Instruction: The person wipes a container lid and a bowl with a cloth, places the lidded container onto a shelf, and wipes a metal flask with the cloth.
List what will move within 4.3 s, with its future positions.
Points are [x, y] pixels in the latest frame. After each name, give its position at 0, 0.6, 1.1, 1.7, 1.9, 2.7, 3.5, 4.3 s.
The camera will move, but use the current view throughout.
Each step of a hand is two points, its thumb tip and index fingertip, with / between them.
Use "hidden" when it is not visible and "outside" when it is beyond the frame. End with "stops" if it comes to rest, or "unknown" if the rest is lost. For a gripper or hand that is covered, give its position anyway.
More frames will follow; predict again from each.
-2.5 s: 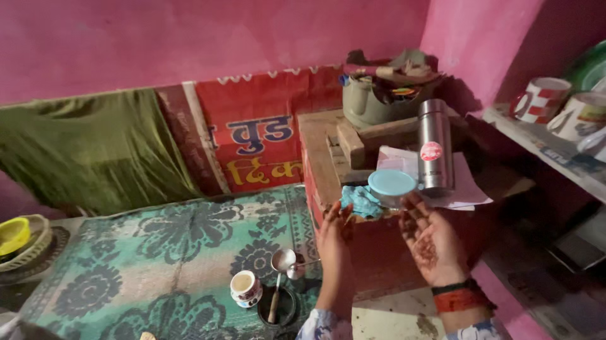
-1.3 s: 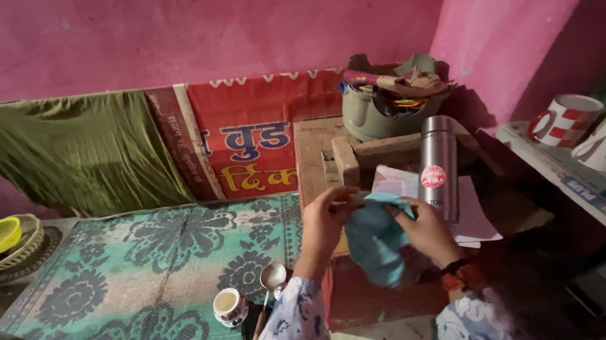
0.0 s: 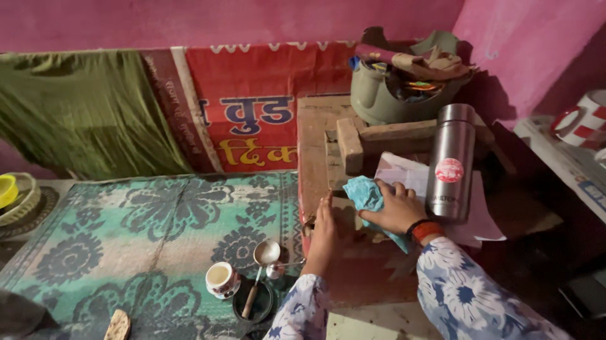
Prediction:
round container with light blue lid: hidden [353, 233] [363, 236] [369, 244] [362, 245] [361, 255] [376, 240] [372, 240]
blue wiping cloth: [370, 201] [361, 233] [376, 228] [372, 226] [380, 223] [348, 237] [389, 259] [379, 224]
left hand: [346, 227]/[323, 199] [378, 258]/[334, 214] [380, 262]/[319, 205] [382, 269]/[343, 220] [378, 255]/[346, 218] [377, 255]/[369, 234] [365, 265]/[351, 214] [374, 269]/[346, 214]
right hand: [362, 216]/[381, 180] [354, 226]/[357, 198] [396, 230]/[384, 222] [383, 232]/[390, 200] [366, 269]/[368, 245] [364, 240]/[370, 219] [404, 263]/[391, 255] [380, 237]/[367, 223]

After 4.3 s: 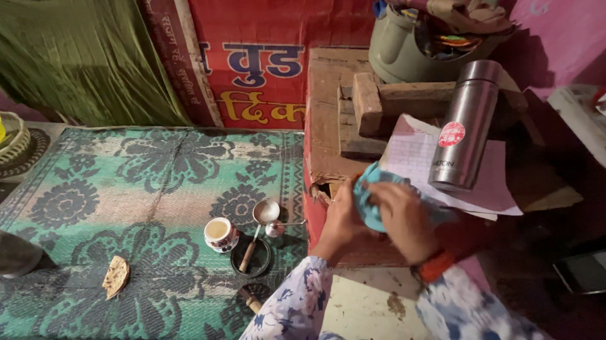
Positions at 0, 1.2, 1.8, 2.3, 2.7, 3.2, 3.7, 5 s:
round container with light blue lid: [378, 203] [383, 200] [383, 203] [361, 200] [353, 201] [354, 205] [359, 196] [358, 195]
blue wiping cloth: [390, 186] [389, 220] [406, 206] [372, 187] [355, 179] [351, 186] [363, 207] [359, 210]
left hand: [379, 232]/[354, 174] [385, 223]/[357, 169] [387, 235]/[361, 175] [364, 229]/[335, 170] [367, 230]/[329, 173] [366, 233]/[331, 173] [369, 232]/[331, 173] [362, 233]/[332, 171]
right hand: [390, 199]/[377, 184] [404, 224]/[387, 217] [414, 209]/[402, 199] [385, 193]/[379, 182] [367, 183]/[358, 176] [368, 193]/[355, 184] [380, 214]/[367, 206] [381, 218]/[365, 210]

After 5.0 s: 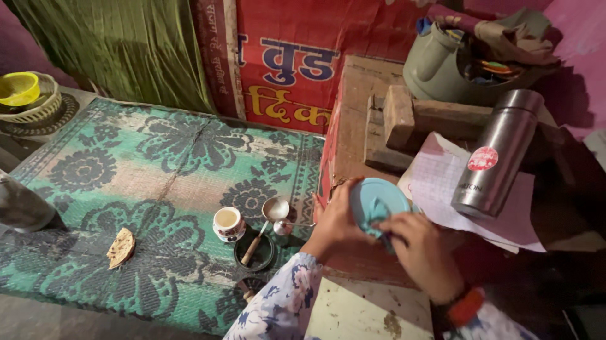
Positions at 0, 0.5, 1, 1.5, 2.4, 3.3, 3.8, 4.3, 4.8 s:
blue wiping cloth: [379, 219] [370, 214] [367, 220] [363, 213] [369, 214] [374, 212] [380, 214] [407, 232] [369, 203]
left hand: [377, 243]/[357, 177] [379, 240]/[353, 176] [378, 240]/[357, 177] [375, 232]/[355, 175] [376, 239]/[353, 180] [376, 237]/[350, 177] [382, 233]/[350, 176] [388, 229]/[353, 172] [379, 230]/[354, 174]
right hand: [400, 231]/[386, 220] [386, 228]/[372, 217] [383, 226]/[370, 217] [371, 222]/[360, 212] [368, 218]/[364, 211] [365, 216]/[364, 209] [367, 208]/[368, 200] [396, 187]/[401, 181] [367, 206]/[365, 199]

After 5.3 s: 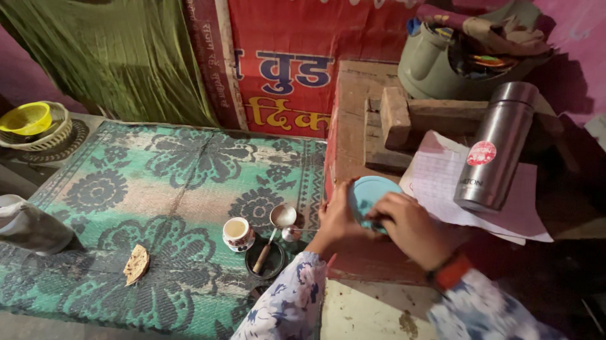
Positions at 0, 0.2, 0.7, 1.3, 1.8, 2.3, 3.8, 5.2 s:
blue wiping cloth: [375, 219] [371, 185] [396, 211] [376, 189] [395, 233] [407, 238] [416, 242] [403, 222]
right hand: [382, 223]/[374, 218] [381, 187]/[373, 181] [399, 201]/[389, 194] [386, 195]/[375, 186] [389, 227]/[378, 218] [396, 230]/[383, 220] [407, 215]/[400, 209] [407, 189]/[401, 191]

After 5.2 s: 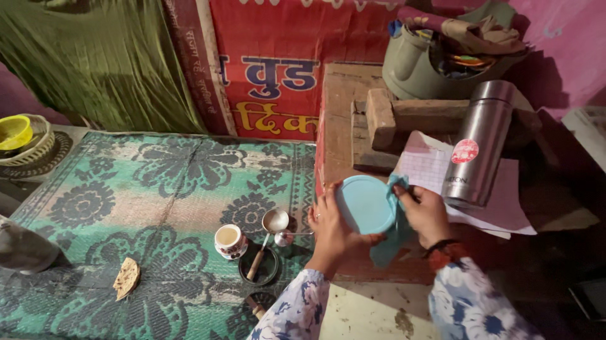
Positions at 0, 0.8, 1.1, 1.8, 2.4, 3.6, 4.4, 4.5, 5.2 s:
blue wiping cloth: [395, 222] [402, 223] [412, 218] [404, 224] [403, 222] [404, 227] [402, 222] [409, 224] [375, 189]
right hand: [397, 189]/[392, 192] [413, 205]/[405, 209] [429, 205]/[422, 206] [404, 205]/[400, 206] [399, 196]/[398, 198] [405, 206]/[403, 212] [404, 194]/[407, 197] [420, 189]/[419, 188] [384, 195]/[373, 185]

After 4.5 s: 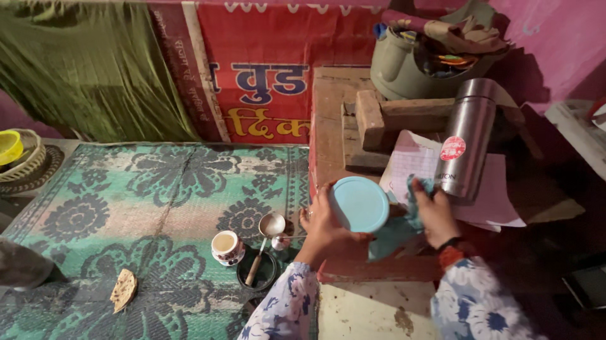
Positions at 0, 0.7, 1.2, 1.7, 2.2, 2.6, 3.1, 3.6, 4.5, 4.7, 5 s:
round container with light blue lid: [359, 205] [360, 205] [361, 206] [359, 199] [360, 203] [355, 205] [361, 202] [359, 196] [354, 191] stops
blue wiping cloth: [403, 218] [368, 185] [386, 241] [373, 248] [395, 232] [341, 186] [408, 225] [394, 200] [360, 191] stops
left hand: [369, 239]/[330, 183] [368, 243]/[331, 182] [371, 238]/[330, 182] [368, 235]/[331, 182] [377, 232]/[328, 182] [374, 232]/[331, 185] [369, 237]/[331, 182] [369, 225]/[336, 179] [360, 225]/[323, 183] stops
right hand: [412, 183]/[411, 182] [377, 191]/[365, 182] [370, 192]/[360, 186] [337, 206]/[339, 201] [386, 210]/[386, 202] [352, 187]/[347, 182] [416, 218]/[386, 214] [402, 187]/[390, 176] [372, 217]/[361, 193] [367, 209]/[360, 192] [374, 204]/[363, 189]

